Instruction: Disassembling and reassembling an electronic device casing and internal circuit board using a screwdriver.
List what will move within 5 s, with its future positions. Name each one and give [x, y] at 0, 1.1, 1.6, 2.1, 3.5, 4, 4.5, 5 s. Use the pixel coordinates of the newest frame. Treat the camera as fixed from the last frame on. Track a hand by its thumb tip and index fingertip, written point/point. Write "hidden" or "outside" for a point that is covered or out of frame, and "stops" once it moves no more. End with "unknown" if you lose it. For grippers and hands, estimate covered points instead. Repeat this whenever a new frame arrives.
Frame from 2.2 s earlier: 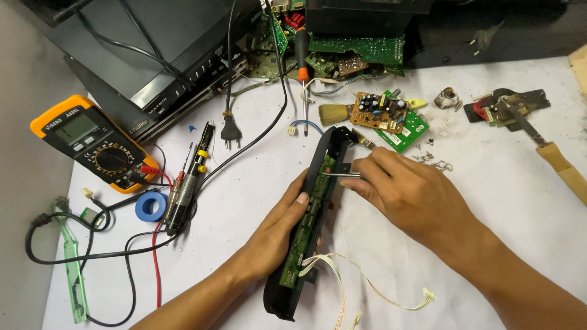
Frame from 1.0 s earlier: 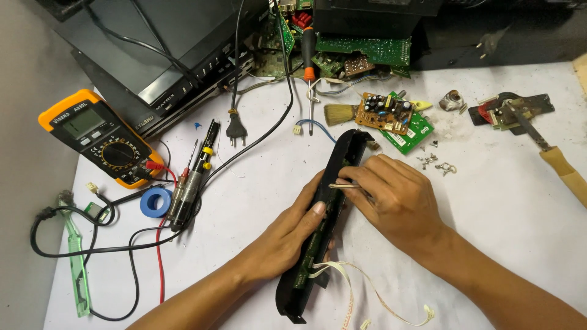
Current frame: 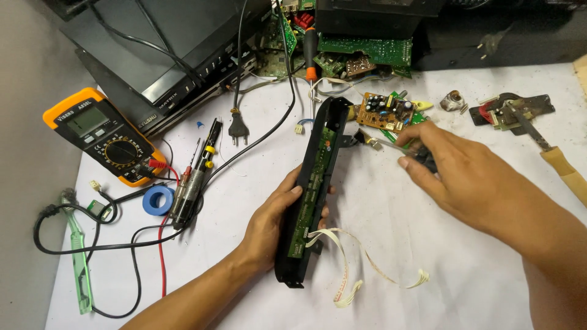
black-handled screwdriver: [415, 158] [361, 185] [359, 191] [357, 185] stops
left hand: [299, 190]/[317, 162] [302, 184]/[330, 179] [303, 189]/[324, 175] [299, 183]/[326, 177] [299, 184]/[324, 175] [299, 185]/[322, 170] [299, 185]/[318, 165] [300, 185]/[323, 171]
right hand: [405, 165]/[404, 143] [349, 189]/[349, 178] [349, 192]/[360, 192] [332, 204]/[348, 164] [343, 186]/[353, 178] [369, 175]/[343, 176] [350, 184]/[348, 174] [337, 194]/[351, 163]

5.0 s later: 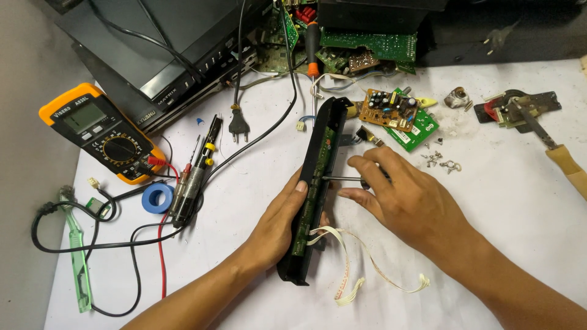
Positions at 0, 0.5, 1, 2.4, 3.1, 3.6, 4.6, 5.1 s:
long black plastic panel casing: [316, 190] [317, 192] [314, 189] [329, 194] [312, 176] [311, 174] [309, 176] [306, 176]
narrow green circuit board with ribbon cables: [315, 191] [317, 193] [313, 190] hidden [311, 179] [309, 176] stops
black-handled screwdriver: [363, 181] [363, 179] [365, 176] [364, 188] [442, 153] [392, 194] [340, 231] [343, 234]
left hand: [303, 183]/[326, 168] [306, 186]/[319, 157] [301, 178]/[331, 175] [322, 199]/[318, 155] [296, 174]/[325, 169] [291, 174]/[325, 179] [292, 177]/[314, 162] [291, 179]/[301, 153]
right hand: [340, 192]/[355, 161] [336, 187]/[353, 165] [359, 173]/[347, 168] [345, 189]/[344, 177] [445, 161]/[433, 152] [373, 208]/[367, 187] [334, 234]/[324, 226] [332, 237]/[330, 228]

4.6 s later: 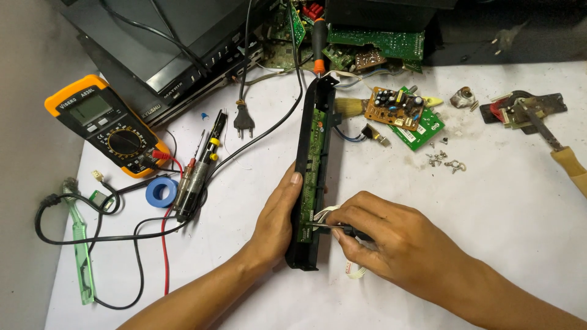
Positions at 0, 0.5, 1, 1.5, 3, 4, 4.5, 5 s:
long black plastic panel casing: [313, 174] [310, 173] [304, 174] stops
left hand: [297, 175]/[319, 160] [295, 176]/[306, 150] [291, 178]/[303, 154] [288, 174]/[307, 160] [288, 173]/[307, 155] [288, 172]/[308, 158] [289, 174]/[303, 153] [288, 173]/[306, 153]
right hand: [338, 232]/[328, 223] [336, 235]/[334, 226] [342, 228]/[331, 222] [322, 235]/[335, 224] [321, 247]/[335, 208] [351, 218]/[330, 215] [328, 237]/[328, 221] [327, 231]/[343, 217]

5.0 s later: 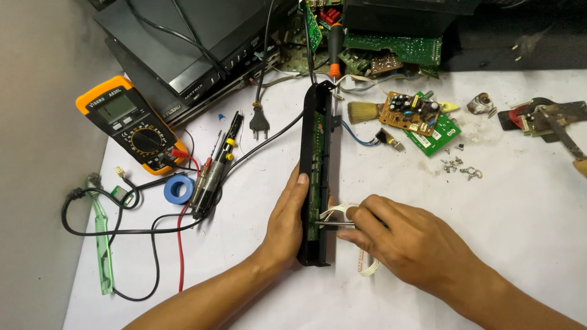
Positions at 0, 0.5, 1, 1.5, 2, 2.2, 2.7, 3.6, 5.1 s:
long black plastic panel casing: [317, 174] [317, 174] [318, 176] [324, 178] [329, 179] [330, 179] [330, 181] [331, 181] [314, 168]
narrow green circuit board with ribbon cables: [316, 177] [317, 177] [317, 178] [327, 179] [330, 179] [331, 179] [330, 182] [332, 184] [347, 242]
black-handled screwdriver: [353, 225] [359, 225] [358, 220] [348, 246] [346, 245] [347, 245] [374, 224] [367, 231] [389, 289]
left hand: [303, 175]/[320, 156] [305, 175]/[321, 155] [304, 175]/[322, 156] [313, 182]/[318, 153] [316, 183]/[324, 151] [318, 184]/[326, 152] [318, 188]/[322, 156] [321, 185]/[328, 151] [295, 174]/[308, 141]
right hand: [340, 234]/[357, 220] [363, 220]/[345, 223] [343, 224]/[354, 208] [324, 233]/[330, 223] [327, 233]/[330, 226] [326, 234]/[332, 230] [350, 231]/[349, 214] [352, 232]/[348, 218] [372, 281]/[369, 266]

